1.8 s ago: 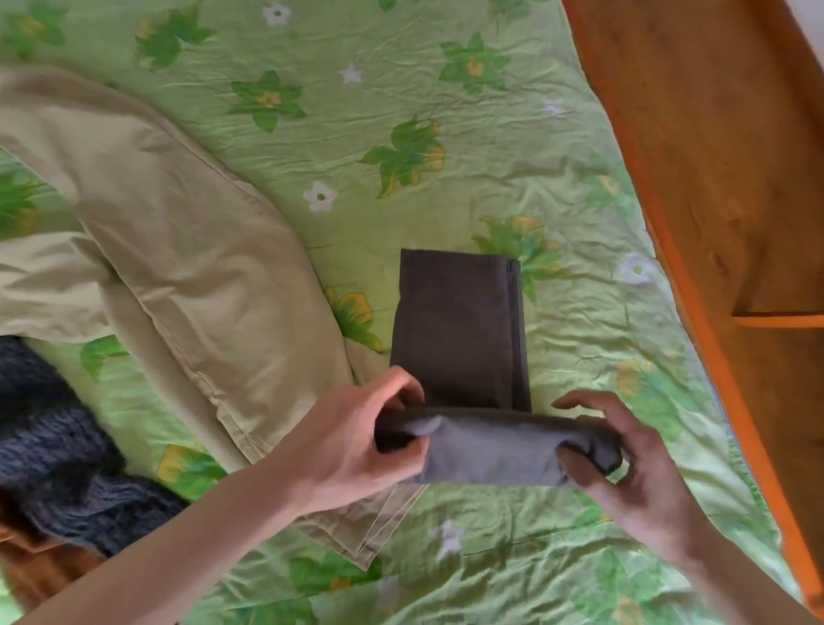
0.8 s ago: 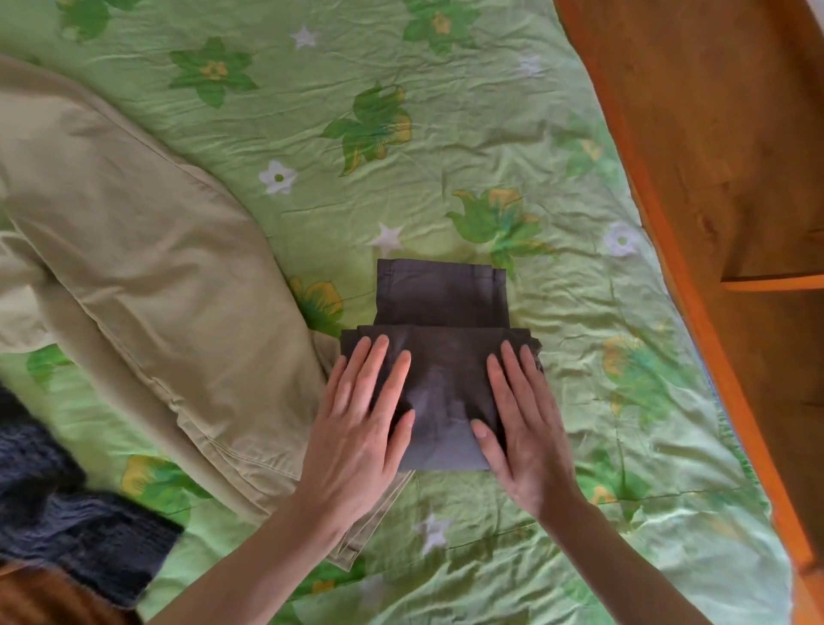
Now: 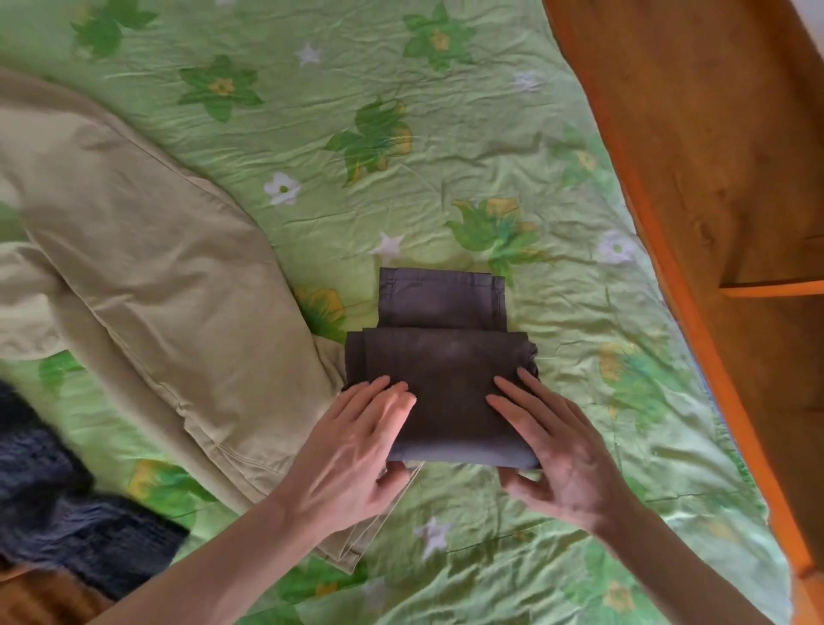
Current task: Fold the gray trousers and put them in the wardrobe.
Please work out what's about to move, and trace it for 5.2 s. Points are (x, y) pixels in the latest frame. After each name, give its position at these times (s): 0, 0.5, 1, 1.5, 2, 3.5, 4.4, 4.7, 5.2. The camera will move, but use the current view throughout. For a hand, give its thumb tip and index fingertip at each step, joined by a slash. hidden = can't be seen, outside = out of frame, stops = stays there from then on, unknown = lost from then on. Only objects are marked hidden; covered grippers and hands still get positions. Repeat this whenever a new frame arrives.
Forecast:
gray trousers: (443, 380) (463, 332) (449, 299) (444, 304) (439, 303) hidden hidden hidden hidden
left hand: (398, 460)/(409, 396) (388, 311)/(355, 295) (413, 302)/(372, 296) (417, 319)/(390, 286) (401, 343)/(363, 264) unknown
right hand: (503, 464)/(495, 394) (539, 316)/(576, 280) (502, 304)/(544, 275) (490, 290)/(519, 278) (547, 279)/(542, 229) unknown

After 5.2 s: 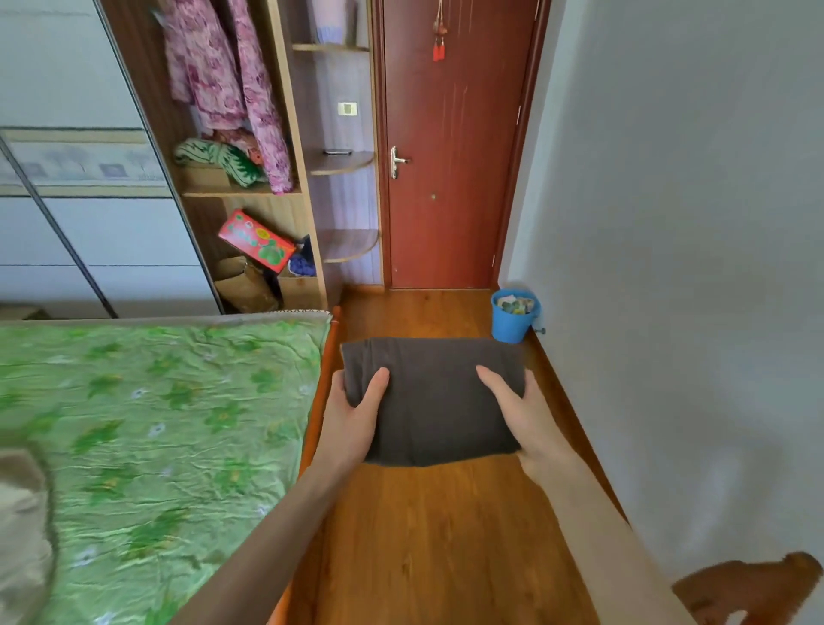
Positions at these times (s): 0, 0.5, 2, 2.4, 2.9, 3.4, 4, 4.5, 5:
gray trousers: (434, 399) (422, 295) (345, 167) (323, 161) (278, 153) (226, 148) (157, 152) (117, 147) (52, 147)
left hand: (385, 366)/(373, 362) (376, 269)/(372, 276) (319, 157)/(318, 161) (298, 156)/(298, 161) (256, 151)/(254, 154) (206, 145)/(203, 154) (135, 149)/(135, 154) (91, 142)/(88, 147) (24, 146)/(23, 148)
right hand: (481, 366)/(499, 355) (464, 264)/(473, 266) (362, 150)/(364, 153) (335, 144)/(336, 146) (286, 138)/(285, 136) (230, 135)/(230, 130) (158, 136)/(154, 140) (120, 131)/(115, 133) (54, 132)/(53, 132)

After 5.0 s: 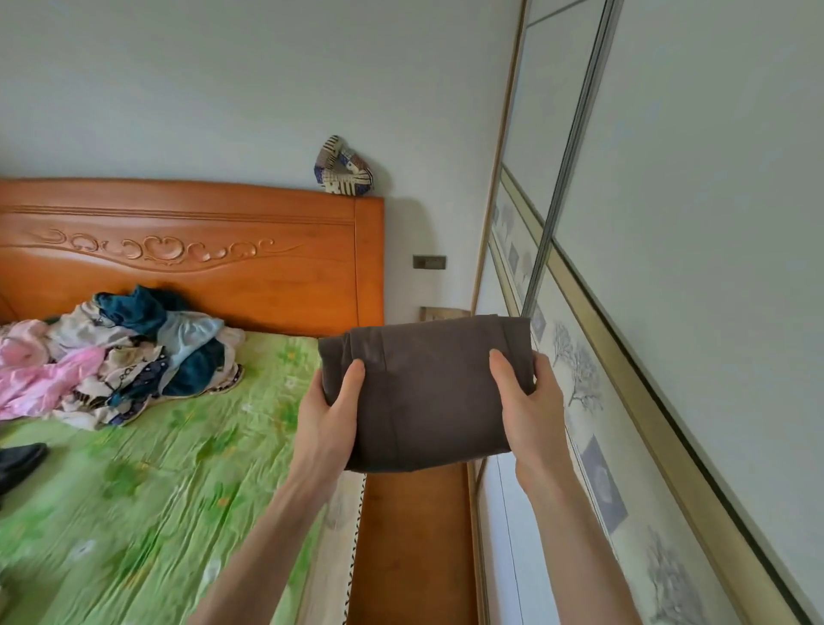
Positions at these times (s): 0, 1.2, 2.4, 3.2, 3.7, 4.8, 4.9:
gray trousers: (427, 393) (471, 241) (488, 219) (498, 223) (505, 224) (546, 238) (553, 241)
white sliding wardrobe door: (682, 322) (682, 322) (682, 322) outside outside outside outside
left hand: (357, 361)/(354, 361) (446, 220)/(435, 225) (489, 198)/(496, 207) (489, 197)/(505, 195) (495, 193)/(522, 198) (545, 205)/(575, 201) (550, 204)/(585, 205)
right hand: (497, 351)/(507, 345) (506, 224)/(517, 220) (500, 210)/(518, 211) (591, 225)/(607, 187) (614, 245)/(634, 204) (659, 285)/(713, 250) (670, 294)/(731, 260)

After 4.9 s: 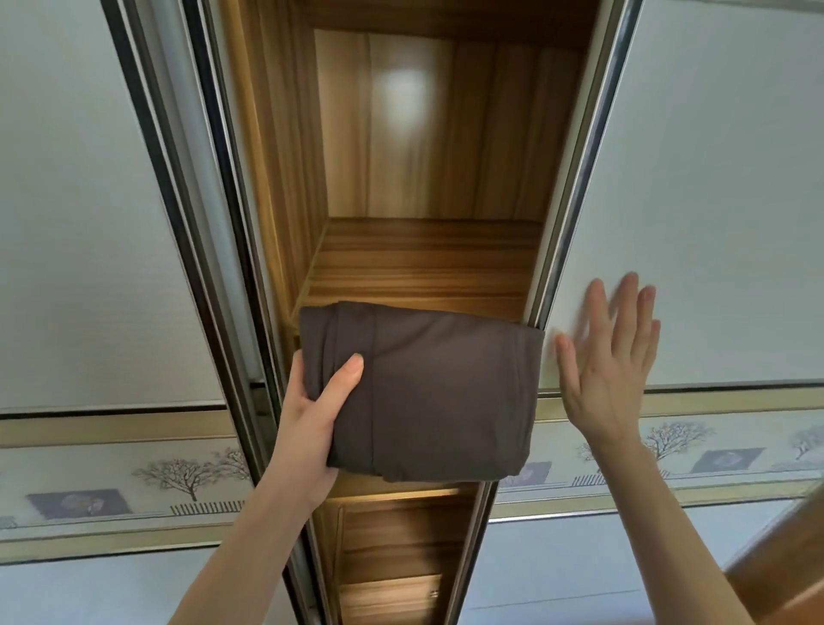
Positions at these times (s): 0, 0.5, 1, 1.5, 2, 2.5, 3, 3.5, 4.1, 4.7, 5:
gray trousers: (422, 392) (481, 351) (500, 321) (482, 296) (466, 272) (475, 251) (466, 277) (458, 282) (435, 275) (435, 275) hidden
white sliding wardrobe door: (693, 303) (774, 296) outside outside outside stops
left hand: (363, 361)/(337, 327) (432, 317)/(398, 292) (453, 292)/(427, 271) (435, 266)/(414, 247) (421, 246)/(402, 230) (436, 226)/(410, 223) (435, 257)/(414, 265) (432, 262)/(421, 246) (523, 274)/(516, 255) outside outside
right hand: (569, 331)/(607, 284) (636, 330)/(674, 284) (686, 321)/(723, 280) (723, 302)/(744, 285) (618, 285)/(599, 284) (535, 235)/(537, 239) (510, 268)/(528, 269) (478, 260)/(492, 248) (563, 283)/(585, 254) outside outside

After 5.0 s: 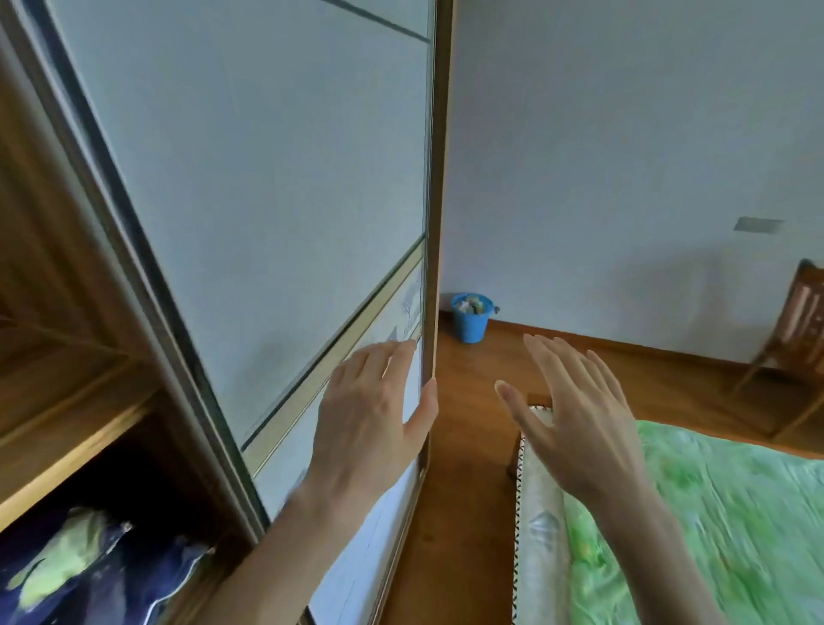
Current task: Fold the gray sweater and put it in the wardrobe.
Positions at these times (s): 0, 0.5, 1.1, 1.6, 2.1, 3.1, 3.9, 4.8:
left hand: (427, 379)/(410, 350) (506, 324)/(490, 306) (550, 256)/(543, 248) (568, 230)/(563, 225) (572, 202)/(566, 199) (645, 198)/(649, 197) outside outside
right hand: (504, 384)/(528, 342) (560, 342)/(580, 317) (595, 273)/(613, 265) (601, 238)/(620, 231) (598, 210)/(613, 205) (665, 201)/(687, 202) outside outside

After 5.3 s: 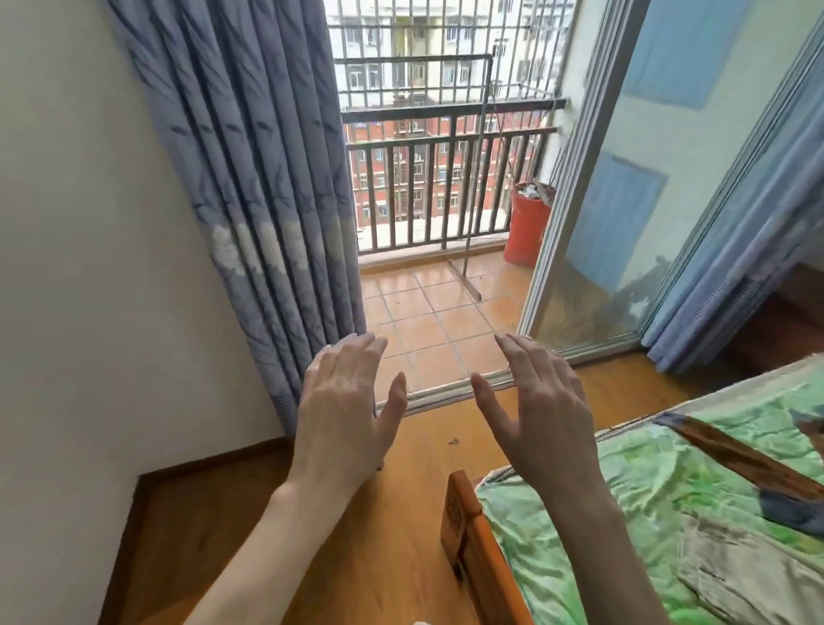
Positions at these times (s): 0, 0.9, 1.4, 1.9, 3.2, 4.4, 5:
gray knit sweater: (796, 512) (796, 512) (796, 512) (796, 512) (796, 512) (796, 512) outside
left hand: (401, 373)/(382, 341) (465, 204)/(465, 190) (528, 193)/(533, 183) (637, 198)/(643, 191) outside outside outside
right hand: (479, 377)/(501, 339) (505, 216)/(531, 209) (556, 209)/(585, 206) (674, 221)/(708, 221) outside outside outside

